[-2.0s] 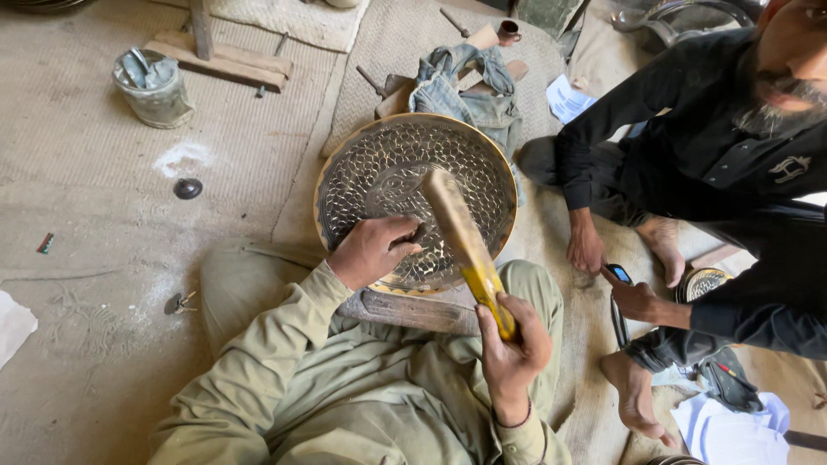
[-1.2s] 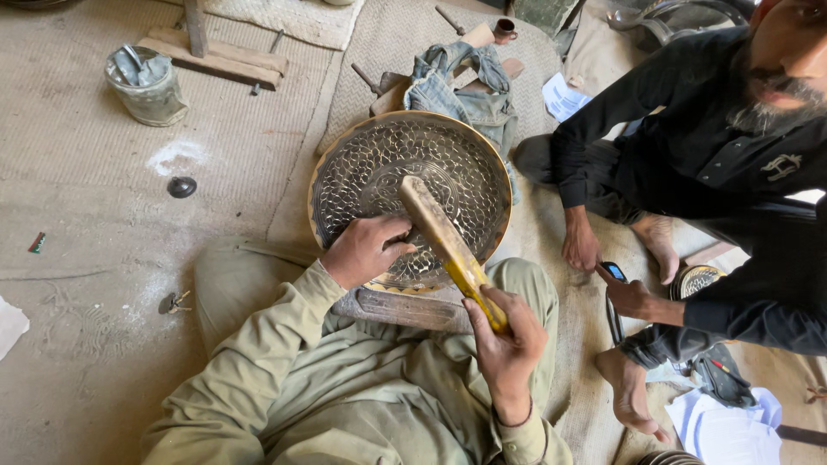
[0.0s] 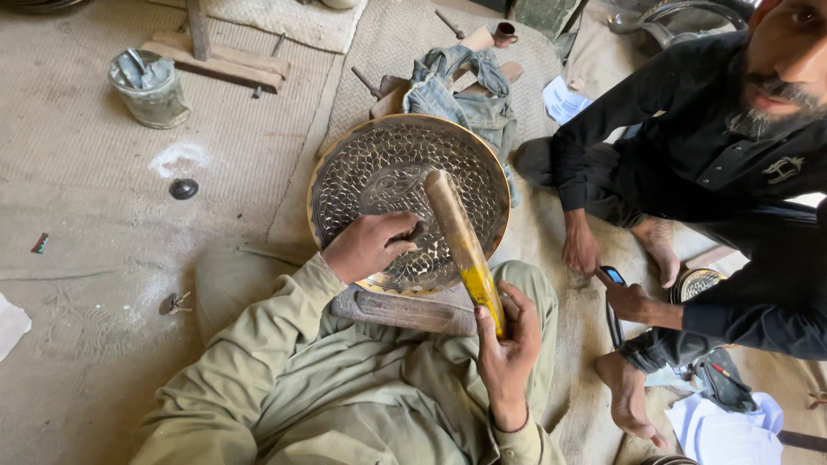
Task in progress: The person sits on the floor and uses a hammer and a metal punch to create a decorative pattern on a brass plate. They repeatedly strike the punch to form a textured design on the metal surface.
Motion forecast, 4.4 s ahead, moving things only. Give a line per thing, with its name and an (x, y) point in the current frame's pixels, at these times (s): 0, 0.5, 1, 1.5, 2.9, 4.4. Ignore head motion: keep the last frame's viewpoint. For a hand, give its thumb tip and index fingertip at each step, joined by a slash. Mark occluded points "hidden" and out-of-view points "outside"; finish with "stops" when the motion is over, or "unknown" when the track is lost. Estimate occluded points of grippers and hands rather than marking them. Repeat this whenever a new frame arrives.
wooden mallet stick with yellow tape: (465, 251) (456, 251) (473, 251) (451, 252) (500, 256) (447, 243)
small metal punch: (416, 229) (412, 230) (416, 235) (409, 236) (396, 231) (406, 235)
right hand: (480, 311)/(503, 287) (470, 308)/(488, 288) (479, 305)/(498, 288) (471, 308)/(489, 292) (512, 312)/(480, 290) (467, 295)/(485, 271)

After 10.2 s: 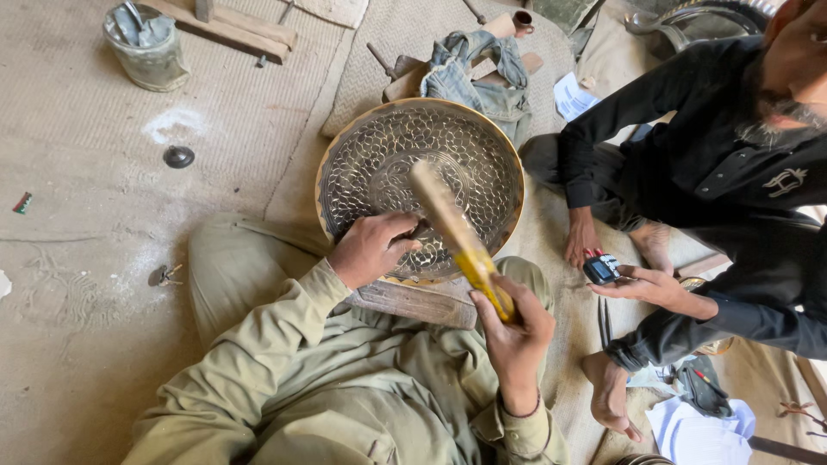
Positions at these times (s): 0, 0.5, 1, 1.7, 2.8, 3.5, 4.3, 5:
wooden mallet stick with yellow tape: (461, 239) (462, 242) (467, 235) (449, 233) (450, 232) (460, 226) (442, 229) (444, 227)
right hand: (476, 296)/(500, 281) (476, 300)/(499, 280) (477, 287)/(487, 256) (495, 278)/(493, 245) (494, 277)/(494, 251) (465, 266)/(483, 261) (491, 269)/(487, 243) (490, 266)/(490, 247)

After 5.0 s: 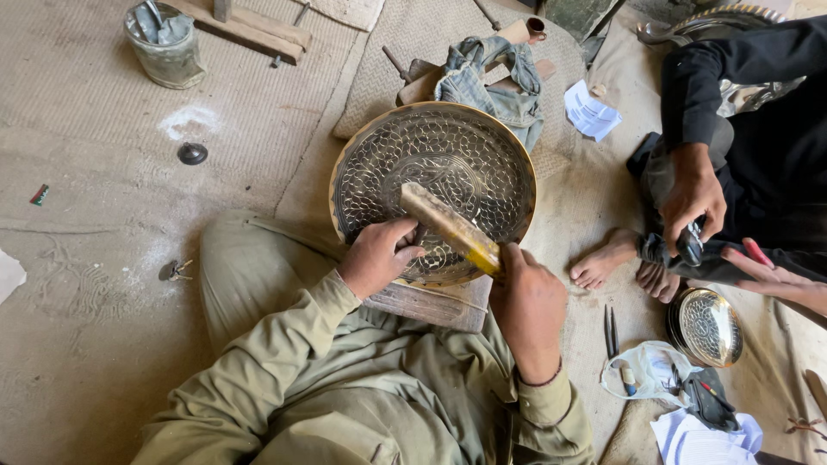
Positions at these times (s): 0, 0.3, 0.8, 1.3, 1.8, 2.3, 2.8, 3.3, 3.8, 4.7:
right hand: (501, 271)/(502, 253) (504, 268)/(503, 250) (504, 266)/(505, 251) (505, 269)/(502, 257) (502, 272)/(505, 261) (503, 272)/(502, 258) (502, 276)/(502, 261) (501, 281)/(501, 270) (496, 277)/(499, 263) (498, 264)/(504, 246)

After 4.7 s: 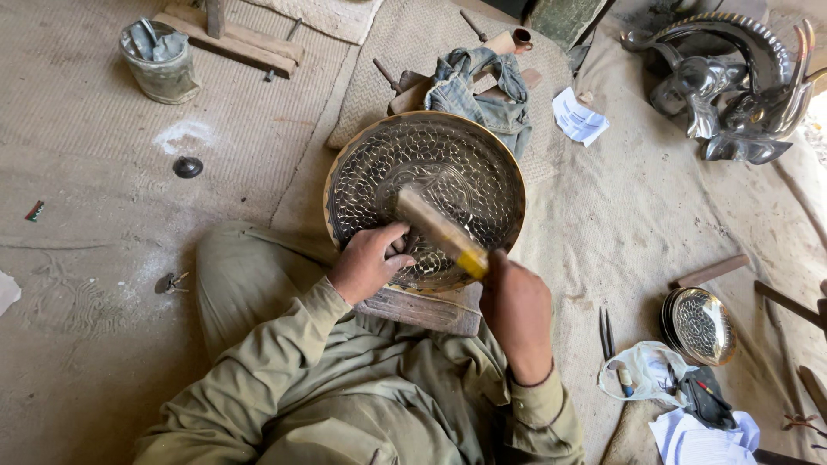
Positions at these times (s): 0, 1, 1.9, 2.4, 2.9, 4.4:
wooden mallet stick with yellow tape: (446, 235) (462, 237) (477, 227) (466, 237) (459, 244) (474, 241)
right hand: (493, 269)/(498, 251) (503, 274)/(505, 258) (509, 280)/(509, 271) (506, 282)/(508, 270) (470, 314)/(485, 271) (499, 285)/(509, 268)

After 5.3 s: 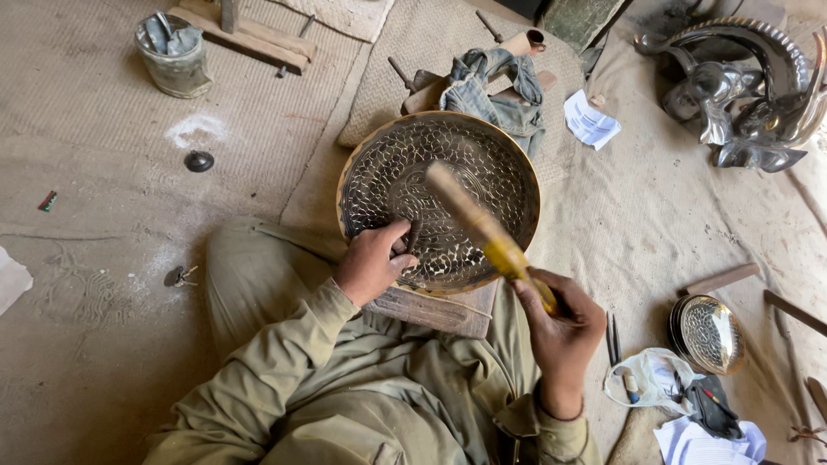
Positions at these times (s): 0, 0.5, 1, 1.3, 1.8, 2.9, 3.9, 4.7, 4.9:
wooden mallet stick with yellow tape: (490, 236) (489, 243) (484, 231) (466, 242) (467, 248) (468, 247) (468, 248) (470, 255) (483, 241)
right hand: (513, 286)/(524, 272) (522, 298)/(536, 285) (513, 283)/(523, 270) (501, 281)/(510, 268) (496, 286)/(505, 271) (499, 282)/(508, 270) (501, 283)/(510, 271) (501, 296)/(512, 285) (514, 294)/(527, 282)

